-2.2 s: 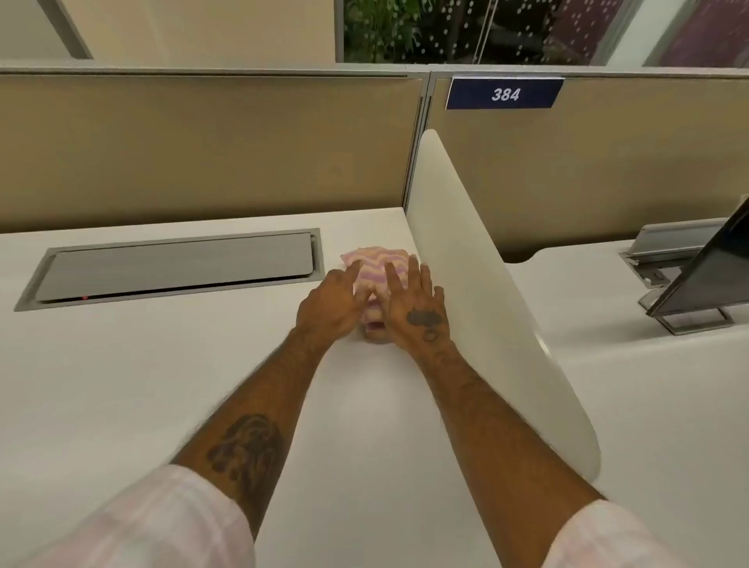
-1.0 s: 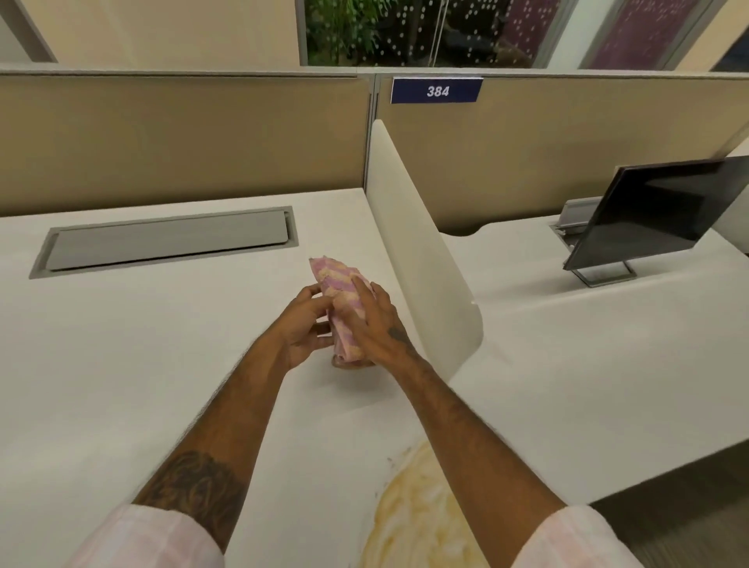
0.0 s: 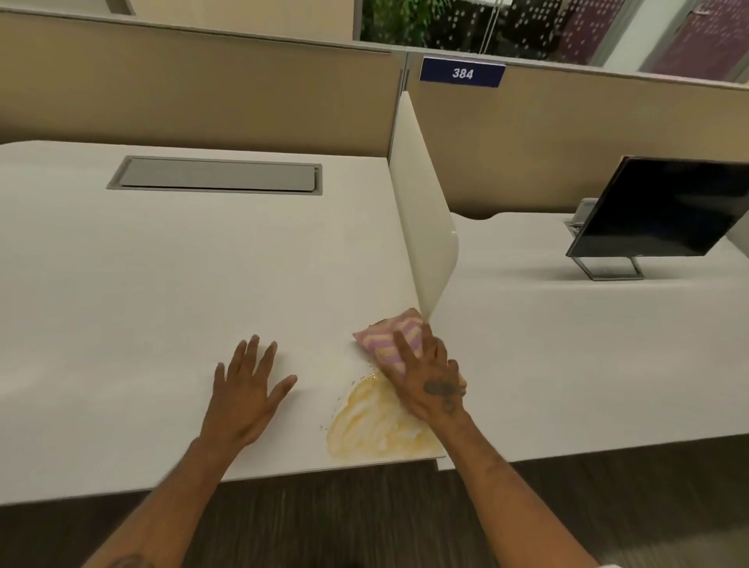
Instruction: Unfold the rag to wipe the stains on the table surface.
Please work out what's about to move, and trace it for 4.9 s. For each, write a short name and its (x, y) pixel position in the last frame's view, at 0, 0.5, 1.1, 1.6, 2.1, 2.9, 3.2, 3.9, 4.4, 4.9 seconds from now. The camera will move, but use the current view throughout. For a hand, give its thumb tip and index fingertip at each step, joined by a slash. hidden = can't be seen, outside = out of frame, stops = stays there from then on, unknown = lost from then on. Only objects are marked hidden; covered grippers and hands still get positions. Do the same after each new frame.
pink and yellow zigzag rag: (396, 343) (390, 354) (397, 372) (394, 381) (361, 402) (307, 433) (363, 438) (403, 341) (419, 409) (420, 417)
left hand: (289, 375)/(269, 344) (281, 394)/(265, 359) stops
right hand: (384, 362)/(400, 330) (379, 376)/(391, 343) (391, 395)/(396, 360) (393, 402)/(393, 368) (367, 421)/(359, 392) (296, 463)/(301, 431) (366, 475)/(360, 450) (398, 346)/(395, 323) (415, 416)/(408, 389) (389, 374)/(378, 378)

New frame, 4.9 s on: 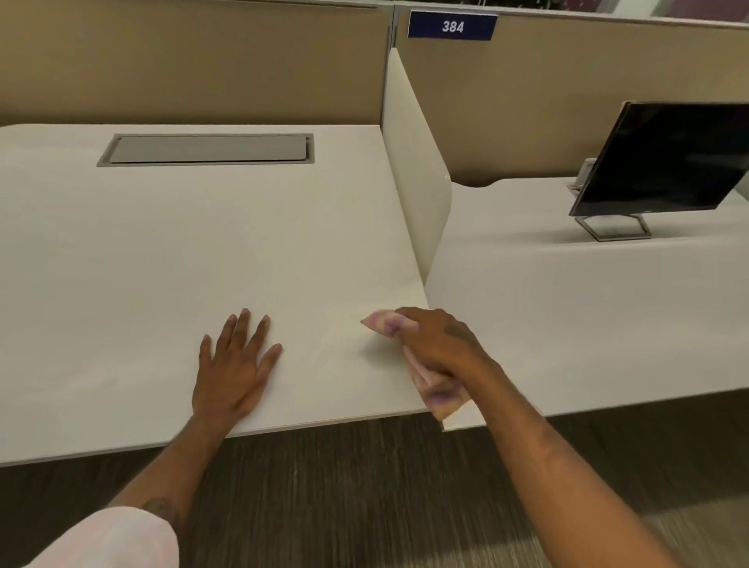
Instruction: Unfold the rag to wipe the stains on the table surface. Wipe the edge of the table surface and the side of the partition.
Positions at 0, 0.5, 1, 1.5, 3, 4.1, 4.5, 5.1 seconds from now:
pink and yellow zigzag rag: (418, 361) (402, 397) (528, 415) (498, 371) (439, 356) (466, 502) (501, 469) (470, 487)
left hand: (273, 349)/(261, 316) (271, 349)/(260, 318) (400, 331)/(386, 295) (426, 330)/(412, 299) (427, 331)/(424, 301) (422, 330)/(409, 300) (429, 331)/(411, 301) (424, 348)/(425, 316)
right hand: (383, 318)/(373, 326) (398, 392)/(382, 379) (496, 361)/(483, 349) (490, 327)/(474, 322) (437, 327)/(424, 315) (451, 471)/(433, 447) (497, 424)/(484, 409) (495, 455)/(482, 433)

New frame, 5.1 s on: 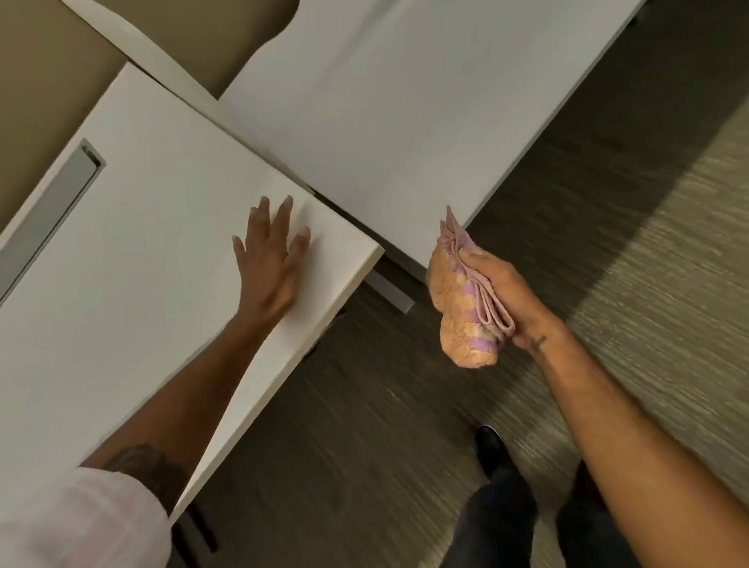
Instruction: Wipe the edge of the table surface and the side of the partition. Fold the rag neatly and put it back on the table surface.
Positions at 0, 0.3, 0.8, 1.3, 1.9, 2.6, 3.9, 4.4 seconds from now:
pink and yellow zigzag rag: (465, 297) (463, 311) (407, 336) (361, 307) (326, 354) (287, 427) (246, 457) (252, 447)
left hand: (303, 226)/(288, 196) (318, 267)/(315, 221) (313, 263)/(316, 221) (310, 262)/(313, 221) (311, 263)/(314, 221) (310, 263)/(315, 222) (174, 524)/(246, 431) (229, 481)/(263, 443)
right hand: (458, 250)/(443, 243) (465, 267)/(447, 259) (412, 293)/(415, 266) (375, 274)/(371, 257) (340, 321)/(341, 299) (287, 398)/(299, 365) (218, 468)/(271, 313) (200, 441)/(215, 293)

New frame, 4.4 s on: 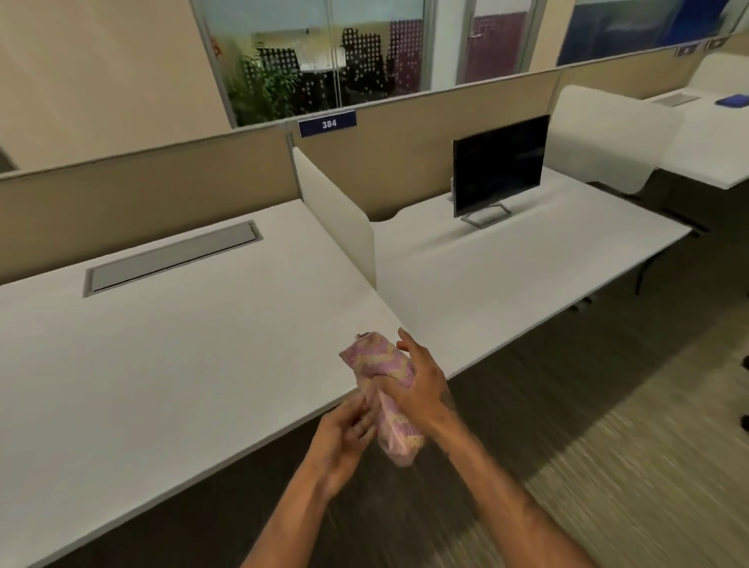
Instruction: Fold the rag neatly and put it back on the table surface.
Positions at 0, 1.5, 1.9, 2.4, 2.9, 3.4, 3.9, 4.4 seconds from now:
pink and yellow zigzag rag: (384, 391) (361, 309) (347, 298) (324, 297) (305, 274) (291, 236) (290, 223) (289, 228)
left hand: (369, 401)/(380, 396) (341, 311)/(327, 313) (325, 284)/(334, 283) (316, 286)/(308, 289) (304, 259)/(288, 264) (292, 230)/(275, 227) (292, 221)/(277, 215) (291, 222)/(277, 223)
right hand: (373, 376)/(399, 327) (374, 278)/(363, 284) (325, 267)/(318, 251) (332, 254)/(327, 258) (311, 262)/(310, 266) (299, 229)/(300, 233) (296, 218)/(298, 222) (295, 219)/(302, 225)

